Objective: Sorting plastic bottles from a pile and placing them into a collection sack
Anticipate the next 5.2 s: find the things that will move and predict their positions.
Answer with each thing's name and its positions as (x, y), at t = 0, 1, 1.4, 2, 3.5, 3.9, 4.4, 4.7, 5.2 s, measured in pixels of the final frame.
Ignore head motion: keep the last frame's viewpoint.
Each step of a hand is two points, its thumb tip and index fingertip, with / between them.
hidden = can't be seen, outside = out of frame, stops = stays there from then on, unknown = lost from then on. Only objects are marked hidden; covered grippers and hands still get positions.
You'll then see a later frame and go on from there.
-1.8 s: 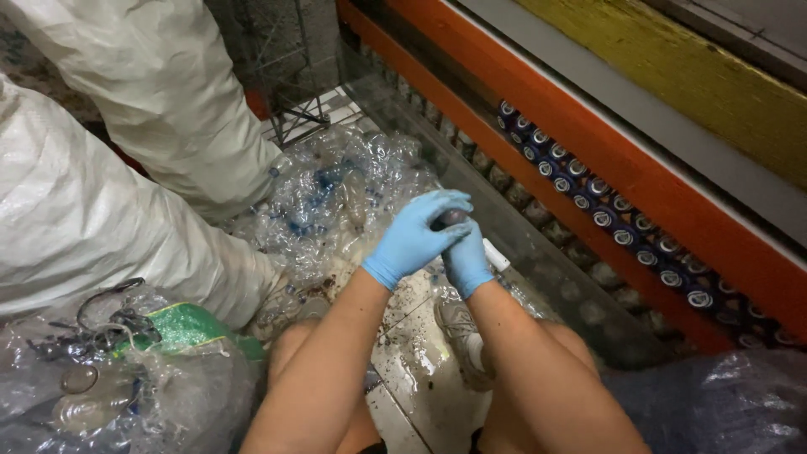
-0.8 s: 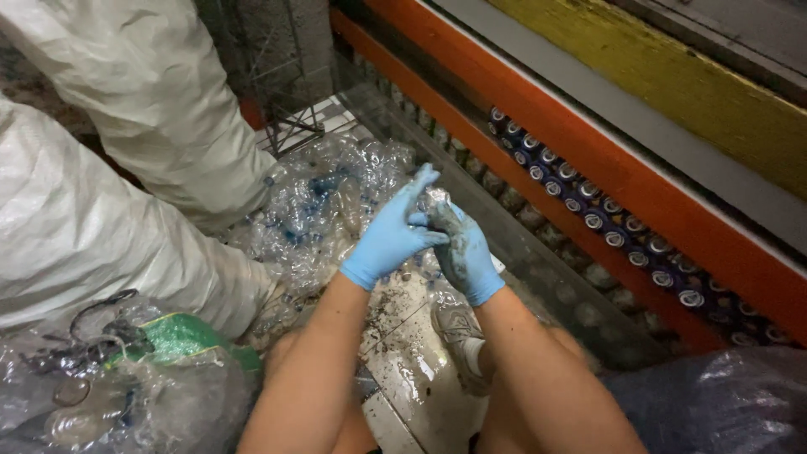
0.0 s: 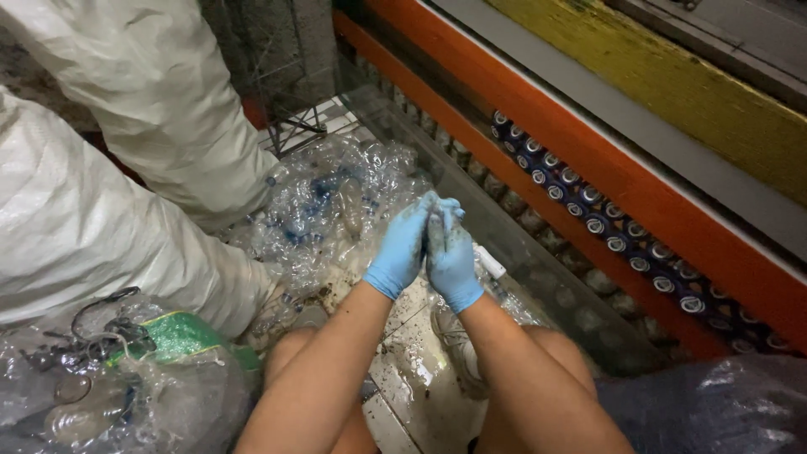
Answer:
small crumpled clear plastic bottle: (430, 230) (262, 238) (24, 394) (48, 445) hidden hidden hidden hidden hidden
small clear plastic bottle with blue neck: hidden hidden hidden hidden (282, 311) (317, 276) (414, 201) (404, 226) (381, 198)
left hand: (442, 203)/(448, 208) (279, 234)/(265, 222) (69, 378)/(21, 358) (77, 413)/(49, 401) (285, 323)/(286, 326) (330, 274)/(319, 273) (421, 185)/(413, 166) (409, 196)/(403, 204) (378, 159)/(378, 187)
right hand: (426, 216)/(423, 220) (389, 192)/(373, 199) (361, 204)/(354, 208) (433, 208)/(423, 217) (412, 182)/(406, 186) (436, 215)/(427, 215) (401, 251)/(399, 220) (394, 253)/(399, 257) (380, 224)/(383, 231)

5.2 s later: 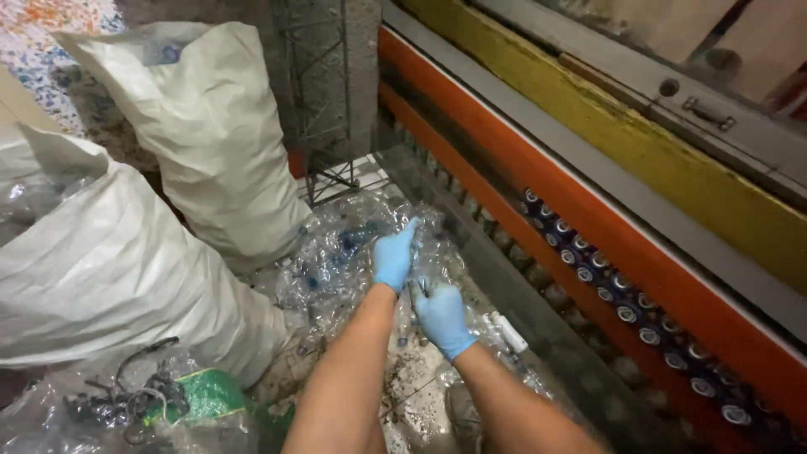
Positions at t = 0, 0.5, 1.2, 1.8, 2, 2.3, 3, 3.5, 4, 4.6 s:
small clear plastic bottle with blue neck: (417, 259) (431, 233) (435, 254) (456, 250) (451, 261) (444, 279) (440, 282) (433, 288) (422, 268) (437, 263)
left hand: (420, 223)/(415, 247) (429, 237)/(435, 238) (430, 231)/(441, 230) (458, 277)/(456, 241) (451, 289)/(457, 261) (442, 293)/(447, 281) (449, 290)/(446, 305) (444, 292)/(423, 304) (426, 253)/(430, 255) (444, 234)/(441, 235)
right hand: (414, 284)/(415, 291) (440, 263)/(436, 244) (441, 281)/(429, 269) (479, 251)/(491, 228) (473, 261)/(476, 240) (467, 279)/(457, 257) (452, 296)/(455, 247) (441, 291)/(432, 264) (474, 265)/(478, 242) (434, 270)/(430, 267)

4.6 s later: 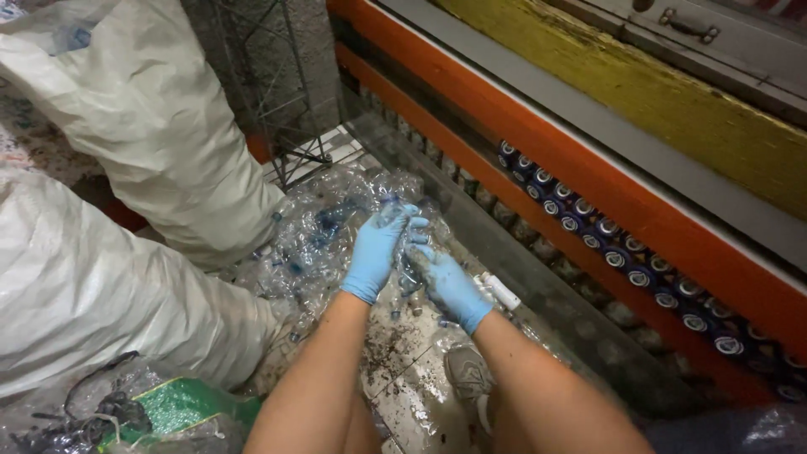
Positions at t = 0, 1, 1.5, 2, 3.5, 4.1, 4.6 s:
small clear plastic bottle with blue neck: (403, 242) (394, 247) (398, 255) (400, 261) outside outside outside
left hand: (408, 209)/(406, 209) (386, 205)/(383, 214) (397, 202)/(390, 221) (414, 227)/(407, 222) outside outside outside
right hand: (399, 250)/(395, 248) (398, 270)/(391, 268) (415, 262)/(401, 281) (393, 297)/(388, 288) (377, 347)/(383, 329) (402, 374)/(406, 345) (422, 369)/(421, 345)

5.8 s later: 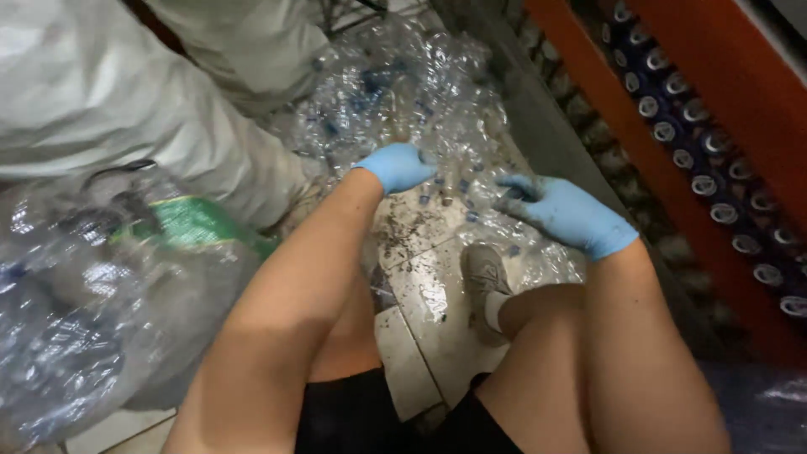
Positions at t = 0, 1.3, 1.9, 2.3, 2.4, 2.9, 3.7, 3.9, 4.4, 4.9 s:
large clear plastic bottle with blue neck: hidden (457, 226) (466, 101) (499, 100) (482, 99) (458, 123) (442, 129) (447, 124) (506, 69) (523, 70)
left hand: (440, 169)/(417, 174) (463, 229)/(458, 238) (436, 117)/(439, 116) (479, 113)/(473, 109) (471, 91)/(466, 85) (445, 51)/(454, 60) (463, 69)/(434, 81) (467, 59)/(436, 79) (512, 96)/(503, 108) (505, 101)/(505, 103)
right hand: (498, 201)/(496, 182) (486, 139)/(495, 141) (480, 152)/(476, 140) (497, 121)/(499, 122) (483, 134)/(488, 123) (452, 186)/(446, 163) (440, 168)/(442, 174) (441, 168)/(443, 183) (515, 117)/(505, 109) (518, 130)/(509, 142)

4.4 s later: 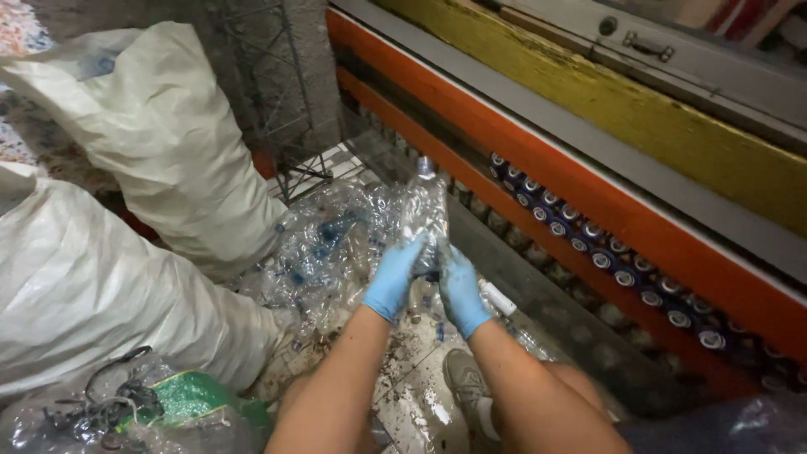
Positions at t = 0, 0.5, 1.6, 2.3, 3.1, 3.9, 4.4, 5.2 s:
large clear plastic bottle with blue neck: (424, 217) (435, 216) (446, 243) (428, 269) (438, 274) (436, 266) (445, 249) (448, 223)
left hand: (431, 236)/(429, 243) (426, 242)/(427, 241) (443, 273)/(433, 272) (429, 239)/(425, 244) (435, 256)/(432, 251) (434, 244)/(432, 241) (435, 249)/(439, 246) (438, 252)/(436, 247)
right hand: (441, 246)/(432, 241) (447, 253)/(443, 263) (455, 250)/(451, 250) (434, 256)/(435, 260) (448, 252)/(458, 269) (446, 247)/(440, 254) (462, 244)/(452, 260) (453, 248)/(443, 256)

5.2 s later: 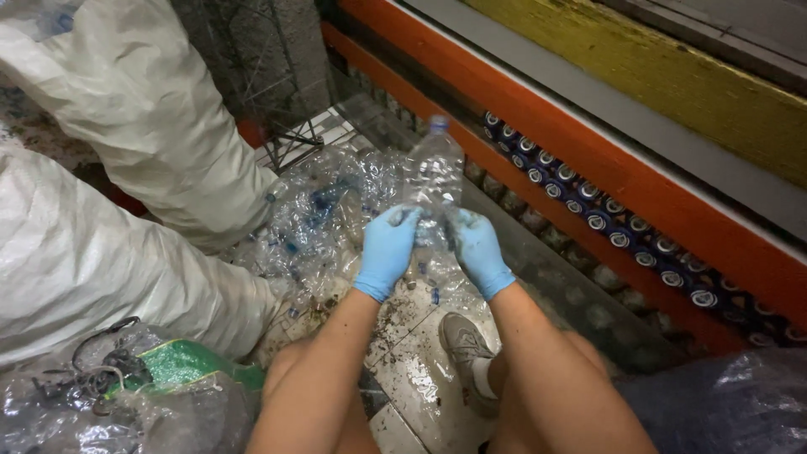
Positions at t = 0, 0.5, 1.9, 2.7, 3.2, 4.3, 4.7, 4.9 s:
large clear plastic bottle with blue neck: (434, 187) (439, 175) (423, 172) (429, 167) (379, 205) (402, 216) (401, 216) (389, 229)
left hand: (423, 217)/(422, 212) (430, 223)/(431, 221) (412, 208)/(419, 214) (422, 199)/(435, 205) (389, 198)/(401, 187) (419, 222)/(445, 243) (392, 195)/(395, 197) (394, 190)/(397, 200)
right hand: (440, 212)/(430, 221) (442, 214)/(441, 235) (420, 250)/(410, 242) (410, 243)/(414, 243) (408, 240)/(406, 257) (374, 281)/(383, 268) (395, 260)/(403, 261) (391, 270)/(401, 272)

